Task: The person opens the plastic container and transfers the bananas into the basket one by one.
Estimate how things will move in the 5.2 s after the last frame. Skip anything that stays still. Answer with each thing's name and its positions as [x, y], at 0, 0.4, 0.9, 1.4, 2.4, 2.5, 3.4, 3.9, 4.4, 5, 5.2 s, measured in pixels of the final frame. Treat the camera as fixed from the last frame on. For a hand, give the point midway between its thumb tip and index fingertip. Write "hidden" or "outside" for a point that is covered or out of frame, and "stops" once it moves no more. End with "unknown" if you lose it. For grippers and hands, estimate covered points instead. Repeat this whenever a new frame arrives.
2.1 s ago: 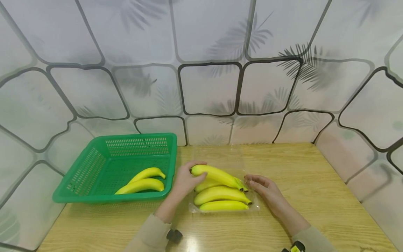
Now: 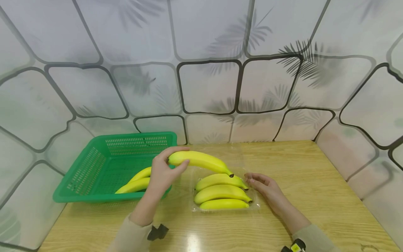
large yellow banana: [201, 160] [194, 156] [184, 154] [175, 153] [148, 161] [144, 162] [140, 167] [139, 169] [142, 177] stops
left hand: [189, 155] [181, 153] [170, 152] [157, 153] [134, 158] [130, 158] [127, 162] [129, 165] [128, 165] [130, 161] [133, 160]

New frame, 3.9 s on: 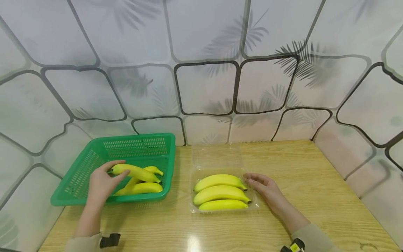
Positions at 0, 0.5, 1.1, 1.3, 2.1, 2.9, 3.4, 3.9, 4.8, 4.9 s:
left hand: [127, 167] [126, 167] [128, 163] [131, 162] [145, 159] [158, 159] [165, 160] [173, 164] [188, 171] [189, 172]

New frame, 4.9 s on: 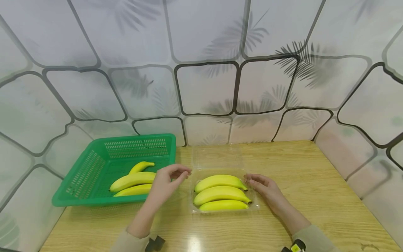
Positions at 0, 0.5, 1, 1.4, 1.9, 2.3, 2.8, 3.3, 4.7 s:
left hand: [190, 172] [196, 177] [203, 181] [209, 185] [216, 190] [220, 194] [223, 198] [225, 201] [227, 206]

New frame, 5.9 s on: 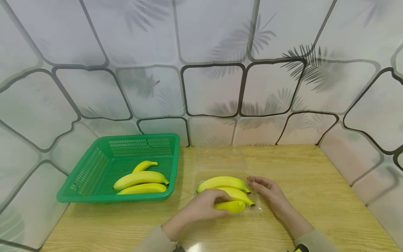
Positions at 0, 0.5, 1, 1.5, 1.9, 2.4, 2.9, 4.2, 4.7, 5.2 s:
small yellow banana: [227, 206] [226, 205] [226, 205] [225, 204] [226, 202] [227, 201] [225, 200] [211, 186] [202, 181] [192, 175]
left hand: [231, 208] [231, 207] [230, 206] [230, 206] [230, 201] [231, 200] [230, 198] [216, 185] [206, 179] [194, 173]

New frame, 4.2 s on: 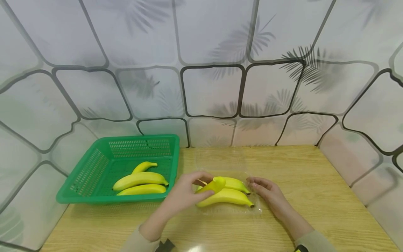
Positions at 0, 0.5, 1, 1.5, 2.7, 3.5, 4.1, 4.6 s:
small yellow banana: [211, 187] [202, 182] [191, 176] [180, 173] [154, 170] [144, 170] [142, 173] [141, 175]
left hand: [215, 186] [206, 180] [193, 174] [182, 169] [153, 165] [146, 163] [145, 165] [147, 167]

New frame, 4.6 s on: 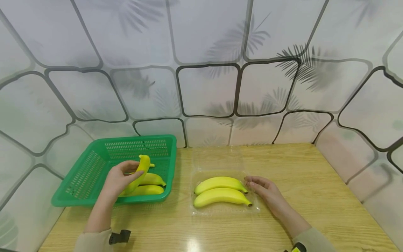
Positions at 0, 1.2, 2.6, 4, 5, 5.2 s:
small yellow banana: [138, 176] [142, 185] stops
left hand: [144, 168] [146, 172] [158, 169] [179, 171] [196, 178] [199, 179]

